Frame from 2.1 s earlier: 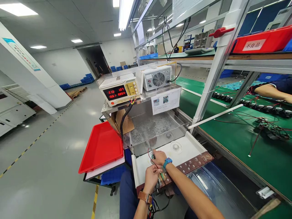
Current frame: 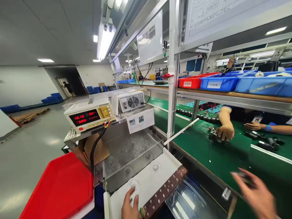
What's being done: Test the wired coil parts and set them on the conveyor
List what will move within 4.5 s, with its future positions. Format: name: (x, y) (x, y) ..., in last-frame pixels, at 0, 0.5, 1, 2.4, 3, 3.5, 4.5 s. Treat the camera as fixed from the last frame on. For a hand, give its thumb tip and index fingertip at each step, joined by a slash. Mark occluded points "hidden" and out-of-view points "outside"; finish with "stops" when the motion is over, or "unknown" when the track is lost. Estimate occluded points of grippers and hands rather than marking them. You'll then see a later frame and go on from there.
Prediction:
black coil part with red and black wires: (246, 179) (137, 198) (130, 187) (132, 188) (132, 187) (132, 187) (134, 177)
left hand: (138, 190)/(134, 185) (122, 213)/(125, 206) outside (139, 200)/(139, 207) (140, 200)/(138, 210) (139, 200)/(138, 209) (136, 196)/(137, 202)
right hand: (221, 172)/(222, 165) (133, 203)/(131, 192) (129, 191)/(131, 184) (131, 192)/(133, 183) (131, 192)/(133, 184) (131, 192)/(133, 184) (131, 177)/(135, 175)

